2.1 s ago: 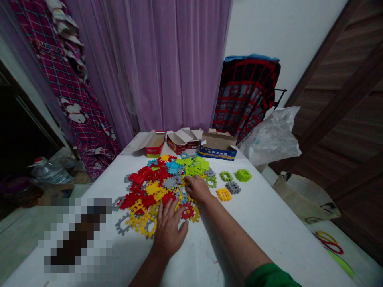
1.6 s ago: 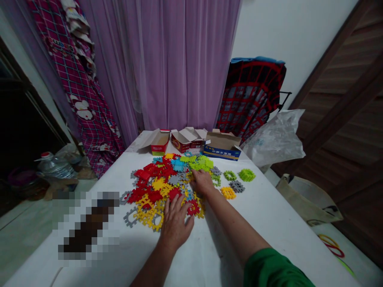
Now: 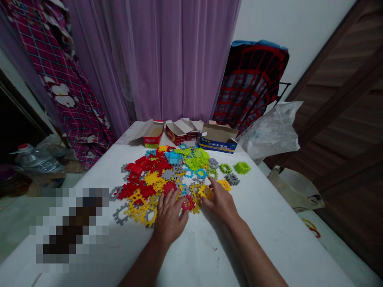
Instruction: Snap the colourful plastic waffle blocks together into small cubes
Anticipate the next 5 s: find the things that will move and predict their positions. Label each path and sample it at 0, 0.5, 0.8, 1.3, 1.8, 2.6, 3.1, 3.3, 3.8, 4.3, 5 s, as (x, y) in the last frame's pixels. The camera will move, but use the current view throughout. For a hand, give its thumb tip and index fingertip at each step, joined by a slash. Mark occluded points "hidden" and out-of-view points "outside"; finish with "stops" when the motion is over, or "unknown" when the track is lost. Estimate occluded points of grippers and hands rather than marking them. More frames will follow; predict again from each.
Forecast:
yellow square waffle block: (205, 192) (209, 198) (211, 200) (216, 195) (225, 183) stops
right hand: (203, 196)/(207, 177) (210, 206)/(211, 187) (215, 207)/(215, 188) (217, 202)/(224, 186) (227, 185)/(241, 178) (225, 188)/(237, 179) (224, 188)/(236, 179) stops

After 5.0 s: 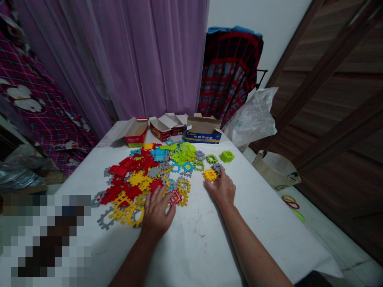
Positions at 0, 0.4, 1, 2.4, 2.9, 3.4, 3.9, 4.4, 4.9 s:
lime green square waffle block: hidden hidden hidden (182, 172) (183, 172) (234, 168) (233, 173) stops
right hand: (208, 180)/(221, 170) (209, 181)/(220, 170) (210, 180)/(219, 170) (196, 164)/(193, 162) (181, 177)/(183, 166) (229, 170)/(237, 166) (233, 177)/(239, 172) (233, 180)/(235, 172) (233, 179)/(238, 172)

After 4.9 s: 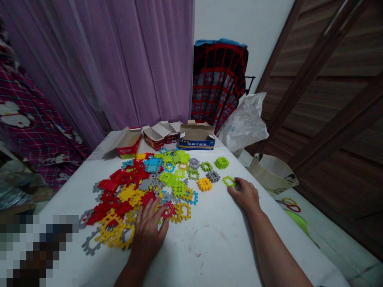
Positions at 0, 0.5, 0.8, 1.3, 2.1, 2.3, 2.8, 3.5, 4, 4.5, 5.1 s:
lime green square waffle block: (229, 182) (225, 159) (223, 161) (223, 160) (221, 162) (221, 162) (221, 162) (221, 162) hidden hidden hidden
lime green square waffle block: (179, 190) (179, 190) (179, 190) (179, 190) (179, 190) (178, 191) (180, 189) (179, 194) (227, 160) (224, 159) (223, 161)
right hand: (229, 186)/(234, 179) (225, 161)/(234, 158) (223, 163)/(232, 158) (223, 164)/(230, 159) (195, 181)/(193, 178) (180, 200)/(177, 187) (174, 197)/(180, 182) (183, 200)/(176, 188) (225, 162)/(239, 157) (222, 160)/(236, 153) (221, 161)/(234, 153)

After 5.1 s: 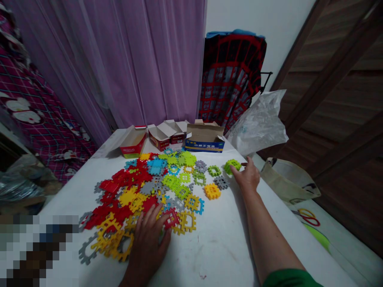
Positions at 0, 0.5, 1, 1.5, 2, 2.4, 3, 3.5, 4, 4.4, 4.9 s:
lime green square waffle block: (183, 192) (183, 192) (183, 192) (183, 192) (183, 192) (183, 192) (183, 192) (183, 192) (180, 189) (180, 194) (173, 203)
right hand: (231, 165)/(246, 157) (230, 165)/(246, 157) (244, 175)/(248, 166) (240, 175)/(245, 161) (234, 169)/(234, 164) (222, 166)/(224, 164) (244, 168)/(240, 165) (227, 184)/(223, 180) (179, 198)/(183, 186) (189, 198)/(179, 192) (177, 217)/(170, 197)

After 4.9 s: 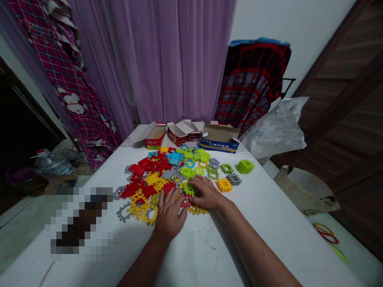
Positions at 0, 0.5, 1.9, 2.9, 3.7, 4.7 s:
lime green square waffle block: (189, 189) (199, 188) (212, 184) (246, 183) (255, 185) (255, 185)
right hand: (192, 200)/(186, 184) (193, 193)/(202, 183) (212, 189)/(215, 181) (249, 183)/(247, 185) (245, 173)/(237, 158) (258, 170)/(251, 167)

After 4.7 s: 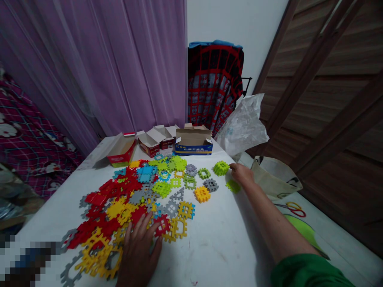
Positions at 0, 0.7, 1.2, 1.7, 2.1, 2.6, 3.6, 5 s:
right hand: (233, 171)/(227, 168) (226, 173)/(227, 165) (220, 170)/(226, 161) (230, 193)/(231, 184) (227, 196)/(233, 186) (230, 195)/(236, 193) (230, 190)/(235, 185) (230, 175)/(229, 169)

